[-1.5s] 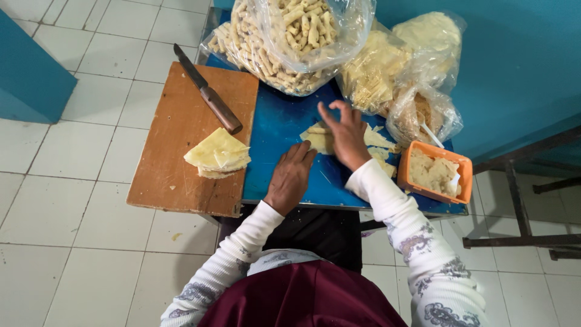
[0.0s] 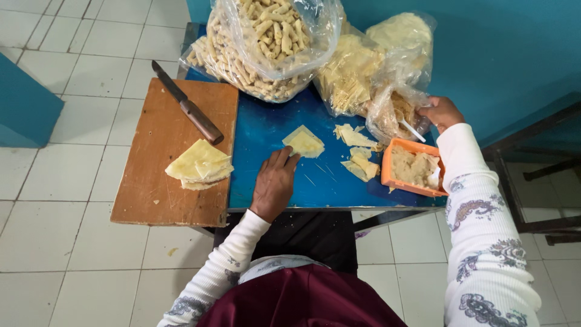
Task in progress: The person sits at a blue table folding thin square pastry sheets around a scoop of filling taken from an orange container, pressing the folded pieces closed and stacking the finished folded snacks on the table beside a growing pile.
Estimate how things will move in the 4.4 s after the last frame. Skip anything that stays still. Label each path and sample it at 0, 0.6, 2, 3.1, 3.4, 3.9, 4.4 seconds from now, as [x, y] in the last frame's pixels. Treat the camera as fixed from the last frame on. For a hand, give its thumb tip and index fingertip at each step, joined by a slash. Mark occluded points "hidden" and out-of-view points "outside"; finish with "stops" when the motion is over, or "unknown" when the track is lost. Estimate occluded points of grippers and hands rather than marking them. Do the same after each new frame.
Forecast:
white plastic spoon: [412, 131] [412, 131] [412, 125] [315, 144] [314, 144] [407, 111] [412, 129]
left hand: [292, 168]/[296, 154] [294, 169]/[297, 156] [289, 151]/[283, 145] [293, 145]/[288, 146] [294, 145]/[290, 140] [296, 146]/[295, 138] [297, 147]/[296, 140]
right hand: [402, 100]/[412, 86] [417, 95]/[427, 87] [419, 131]/[414, 127] [335, 142]/[330, 143] [335, 140]/[330, 142] [429, 118]/[423, 121] [341, 140]/[334, 140]

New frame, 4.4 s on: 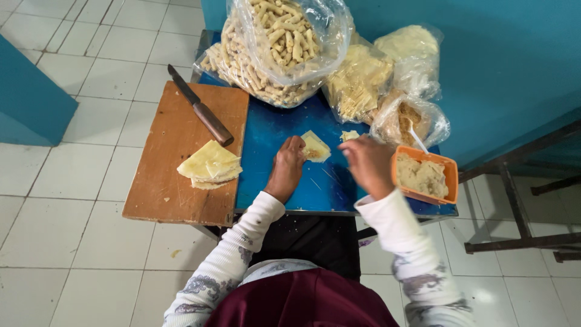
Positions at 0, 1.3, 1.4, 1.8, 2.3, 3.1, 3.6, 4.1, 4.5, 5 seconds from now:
left hand: [303, 152]/[302, 146] [303, 154]/[307, 147] [303, 155]/[307, 146] [305, 147]/[307, 147] [303, 144]/[309, 140] [304, 137]/[308, 137] [304, 137]/[307, 137] [306, 135]/[307, 135] [296, 137]/[299, 133] [294, 140]/[300, 134]
right hand: [347, 147]/[340, 147] [326, 159]/[321, 151] [323, 160]/[320, 152] [317, 143]/[318, 139] [316, 149]/[311, 143] [312, 144]/[313, 140] [314, 149]/[311, 140] [311, 147]/[311, 137] [313, 151]/[310, 143] [314, 152]/[313, 145]

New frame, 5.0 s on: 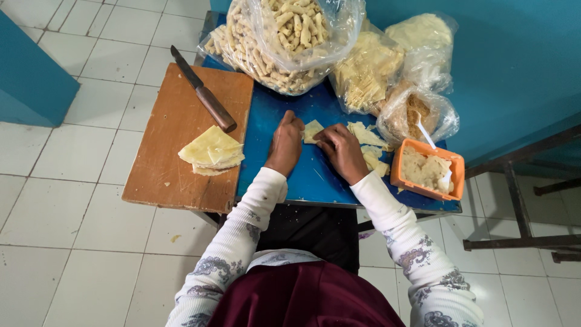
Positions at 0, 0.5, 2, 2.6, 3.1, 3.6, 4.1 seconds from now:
small pale yellow pastry sheet: [312, 134] [316, 136] [326, 158] [325, 161] [325, 157] [325, 154] [327, 152]
left hand: [297, 130]/[304, 123] [298, 127]/[305, 121] [320, 159]/[317, 158] [322, 169]/[317, 162] [321, 155]/[317, 156] [322, 161]/[322, 154] [320, 147]/[321, 145]
right hand: [318, 142]/[317, 136] [325, 148]/[324, 141] [332, 162]/[330, 156] [328, 167]/[329, 159] [329, 159]/[329, 155] [329, 160]/[329, 153] [341, 164]/[330, 150]

